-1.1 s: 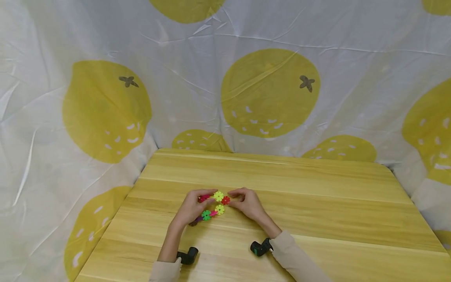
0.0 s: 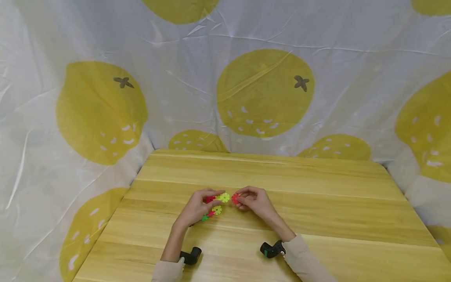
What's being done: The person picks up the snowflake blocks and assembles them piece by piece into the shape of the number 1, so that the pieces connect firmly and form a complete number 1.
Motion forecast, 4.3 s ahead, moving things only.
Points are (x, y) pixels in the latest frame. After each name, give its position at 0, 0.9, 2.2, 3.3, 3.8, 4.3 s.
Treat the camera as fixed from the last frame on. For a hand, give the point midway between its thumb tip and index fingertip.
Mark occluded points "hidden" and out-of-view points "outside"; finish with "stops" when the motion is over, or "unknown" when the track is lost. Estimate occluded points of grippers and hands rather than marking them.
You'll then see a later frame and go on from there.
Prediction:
multicolored snowflake block chain with brown end: (205, 217) (205, 217) (205, 217) (210, 215) (214, 209) (218, 205)
short pink and yellow snowflake block chain: (218, 198) (225, 199) (230, 200) (240, 205) (244, 206) (246, 205)
red snowflake block: (236, 199) (239, 197) (244, 196) (254, 199) (257, 202) (259, 203)
left hand: (218, 198) (228, 199) (234, 201) (213, 212) (217, 212) (223, 206)
right hand: (232, 197) (235, 196) (237, 197) (245, 201) (238, 205) (240, 207)

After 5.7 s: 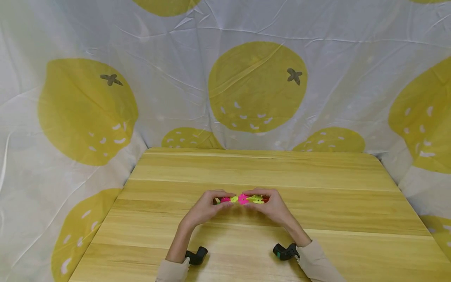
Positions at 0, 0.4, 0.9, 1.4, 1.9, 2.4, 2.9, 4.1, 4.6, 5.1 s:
multicolored snowflake block chain with brown end: (218, 201) (219, 201) (221, 203) (222, 203) (219, 199) (220, 195) (227, 196) (243, 210) (244, 209) (245, 206)
short pink and yellow snowflake block chain: (251, 200) (251, 201) (251, 203) (252, 203) (249, 200) (247, 191) (248, 185) (247, 182) stops
red snowflake block: (266, 199) (266, 199) (267, 200) (266, 201) (264, 199) (260, 187) (256, 178) (248, 171) (245, 172) (244, 170)
left hand: (230, 202) (231, 204) (231, 206) (233, 205) (230, 201) (231, 195) (235, 193) (239, 193) stops
right hand: (239, 200) (240, 201) (240, 204) (239, 205) (245, 200) (257, 188) (245, 196) stops

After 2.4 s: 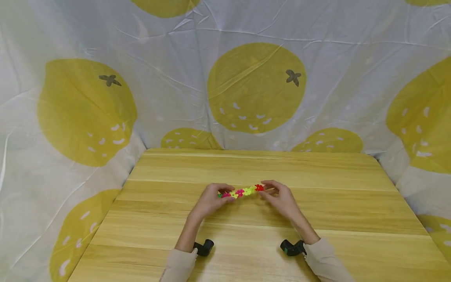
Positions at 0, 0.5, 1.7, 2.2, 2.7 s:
multicolored snowflake block chain with brown end: (220, 196) (226, 197) (242, 210) (243, 209) (244, 206)
short pink and yellow snowflake block chain: (246, 191) (247, 186) (246, 183) stops
red snowflake block: (259, 187) (255, 179) (247, 172) (244, 173) (243, 171)
right hand: (256, 189) (244, 196) stops

